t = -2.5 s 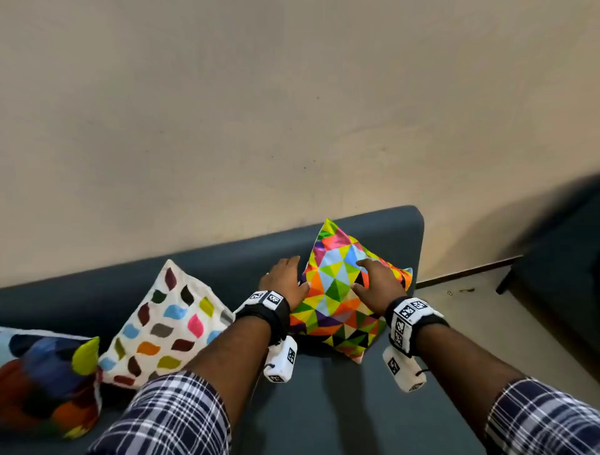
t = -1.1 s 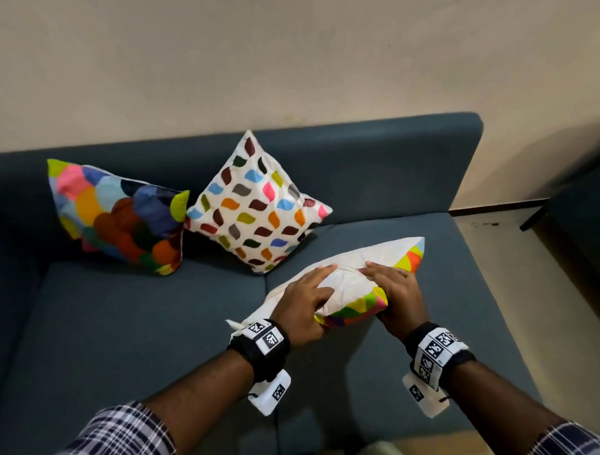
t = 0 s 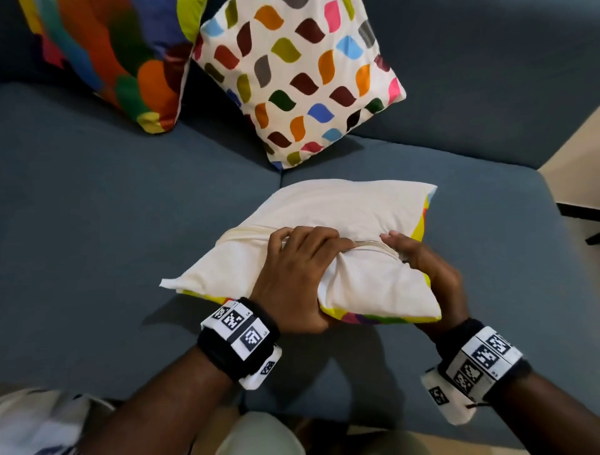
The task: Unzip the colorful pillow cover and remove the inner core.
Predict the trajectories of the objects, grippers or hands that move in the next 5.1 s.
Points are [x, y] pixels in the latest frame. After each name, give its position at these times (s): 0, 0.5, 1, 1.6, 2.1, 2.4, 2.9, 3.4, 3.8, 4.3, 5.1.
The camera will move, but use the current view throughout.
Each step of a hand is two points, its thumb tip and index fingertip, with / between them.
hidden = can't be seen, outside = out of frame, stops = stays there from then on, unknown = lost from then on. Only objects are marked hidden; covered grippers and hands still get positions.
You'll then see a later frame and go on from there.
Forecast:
colorful triangle-patterned pillow cover: [323, 249] [348, 286] [402, 422] [389, 397] [391, 399] [411, 419] [440, 453] [436, 447] [391, 413] [373, 391] [382, 414]
left hand: [341, 314]/[350, 249] [380, 350]/[381, 290] outside/[424, 428] [279, 410]/[262, 434] [286, 407]/[273, 426] [321, 435]/[311, 428] [348, 452]/[339, 424] [354, 443]/[337, 427] [299, 419]/[303, 395] [493, 421]/[494, 413] [470, 404]/[469, 395]
right hand: [389, 273]/[389, 248] [410, 297]/[410, 275] [484, 378]/[479, 370] [316, 450]/[314, 434] [386, 433]/[373, 414] [378, 442]/[371, 435] outside outside/[346, 435] [463, 405]/[456, 390] [474, 396]/[471, 397] [463, 429]/[466, 416]

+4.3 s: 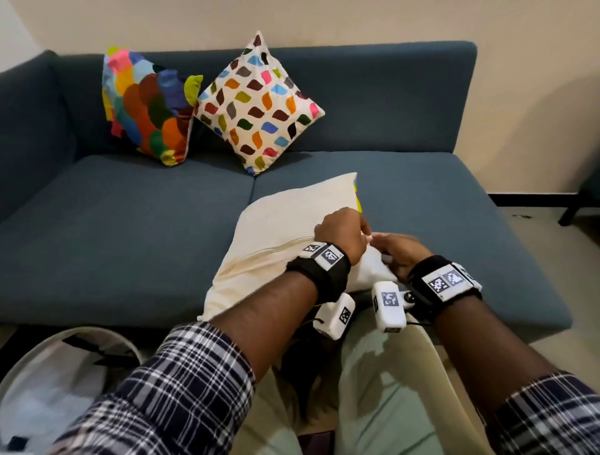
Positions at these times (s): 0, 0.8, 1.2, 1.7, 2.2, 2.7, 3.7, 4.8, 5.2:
colorful triangle-patterned pillow cover: [292, 244] [287, 236] [301, 240] [300, 246] [299, 247] [296, 250] [310, 251] [305, 248] [306, 246]
white inner pillow core: hidden hidden hidden hidden hidden hidden [316, 254] [309, 223] [308, 222]
left hand: [367, 239]/[368, 236] [341, 222]/[340, 217] [311, 225]/[314, 222] [304, 233]/[305, 230] [299, 241]/[299, 240] [221, 251]/[222, 248] [262, 276]/[247, 255] [276, 223]/[274, 218] [253, 195]/[255, 197]
right hand: [371, 248]/[365, 244] [342, 240]/[346, 237] [350, 237]/[356, 238] [320, 249]/[316, 247] [310, 251]/[311, 250] [326, 247]/[330, 250] [266, 296]/[275, 257] [303, 230]/[314, 238] [334, 258]/[347, 251]

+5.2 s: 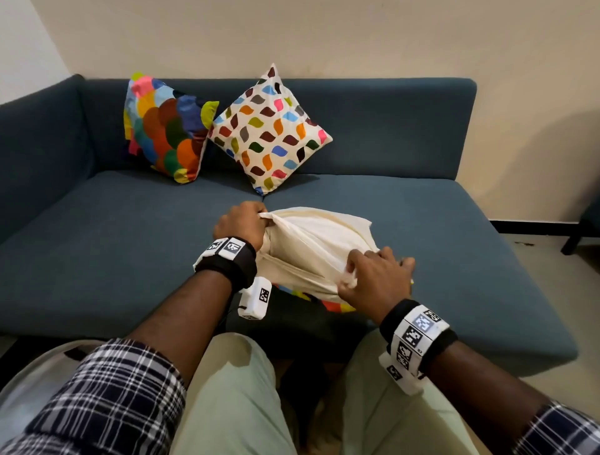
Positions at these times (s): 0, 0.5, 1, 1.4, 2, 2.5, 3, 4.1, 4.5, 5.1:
colorful triangle-patterned pillow cover: [314, 267] [311, 261] [307, 258] [306, 260] [301, 273] [320, 226] [316, 227] [296, 223] [302, 227] [284, 232]
white inner pillow core: [317, 244] [324, 236] [326, 227] [334, 228] [296, 236] [319, 154] [318, 156] [370, 186] [382, 203] [379, 203]
left hand: [265, 215]/[266, 218] [312, 253]/[320, 225] [323, 238]/[317, 229] [332, 219]/[325, 218] [261, 238]/[257, 224] [297, 191]/[265, 154] [283, 176]/[268, 158] [225, 177]/[224, 188] [207, 166]/[226, 180] [176, 173]/[194, 185]
right hand: [342, 280]/[355, 274] [334, 257]/[361, 241] [336, 270]/[352, 232] [340, 255]/[364, 205] [342, 228]/[333, 214] [328, 174]/[333, 165] [328, 163]/[326, 159] [369, 189]/[376, 168] [374, 173]/[382, 162] [402, 164]/[409, 161]

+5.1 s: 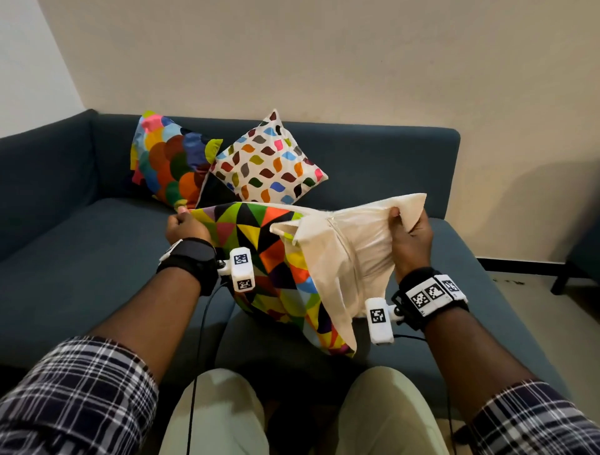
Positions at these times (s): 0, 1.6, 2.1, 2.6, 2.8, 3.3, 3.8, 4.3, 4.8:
colorful triangle-patterned pillow cover: [279, 267] [289, 261] [293, 264] [287, 245] [289, 244] [295, 274] [276, 304] [301, 318] [285, 325]
white inner pillow core: [370, 244] [348, 265] [358, 268] [360, 265] [363, 265] [347, 278] [344, 280] [356, 286] [349, 276]
left hand: [179, 208]/[195, 220] [265, 267]/[262, 281] [251, 277]/[260, 278] [211, 267]/[214, 267] [238, 263]/[238, 262] [327, 266]/[316, 260] [279, 273]/[278, 268] [312, 272]/[318, 271] [296, 224]/[291, 224]
right hand: [391, 209]/[397, 206] [315, 285]/[351, 266] [336, 281]/[353, 257] [372, 272]/[370, 257] [378, 275]/[377, 257] [345, 282]/[363, 266] [370, 281]/[370, 272] [366, 237]/[384, 254] [369, 257]/[366, 251]

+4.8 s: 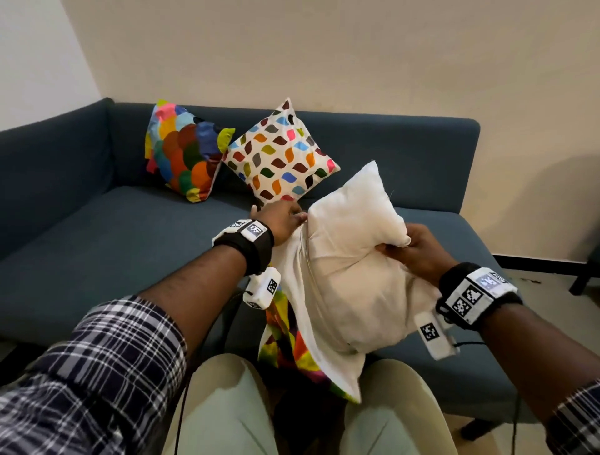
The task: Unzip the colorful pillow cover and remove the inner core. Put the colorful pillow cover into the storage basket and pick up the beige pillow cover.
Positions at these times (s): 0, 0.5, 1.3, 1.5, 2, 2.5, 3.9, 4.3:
colorful triangle-patterned pillow cover: [292, 314] [298, 325] [301, 302] [295, 288] [270, 274] [270, 284] [284, 258] [202, 296]
white inner pillow core: [358, 267] [360, 281] [378, 272] [375, 256] [354, 263] [361, 259] [385, 279] [385, 279]
left hand: [306, 214]/[301, 215] [306, 240]/[310, 241] [325, 241]/[305, 227] [317, 218]/[303, 205] [294, 207]/[283, 209] [245, 228]/[224, 234] [268, 225]/[255, 217] [194, 279]/[192, 274]
right hand: [379, 249]/[376, 243] [329, 239]/[311, 210] [349, 211]/[348, 213] [353, 207]/[353, 207] [344, 232]/[345, 231] [387, 230]/[395, 223] [286, 262]/[279, 255] [192, 291]/[206, 242]

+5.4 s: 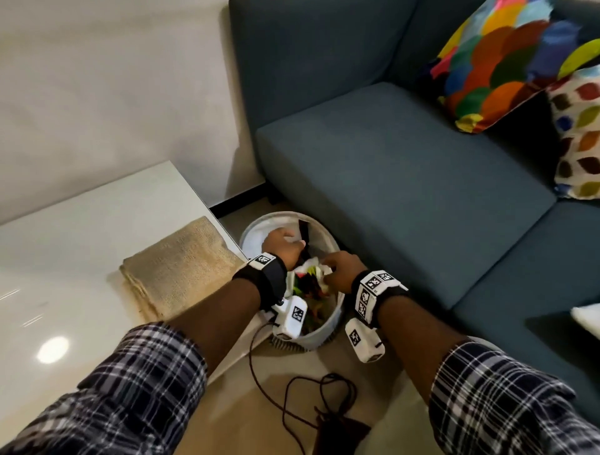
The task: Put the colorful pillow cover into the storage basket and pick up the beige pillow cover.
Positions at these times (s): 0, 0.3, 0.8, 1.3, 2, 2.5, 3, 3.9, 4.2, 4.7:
beige woven pillow cover: [183, 267] [183, 267] [180, 275] [210, 208] outside outside outside outside outside outside
left hand: [303, 243]/[296, 237] [240, 269]/[226, 251] [223, 283]/[228, 275] [246, 223]/[259, 209] [585, 227]/[571, 215] outside outside outside outside outside
right hand: [324, 282]/[320, 266] [252, 278]/[255, 267] [230, 276]/[237, 272] [244, 191]/[246, 194] outside outside outside outside outside outside

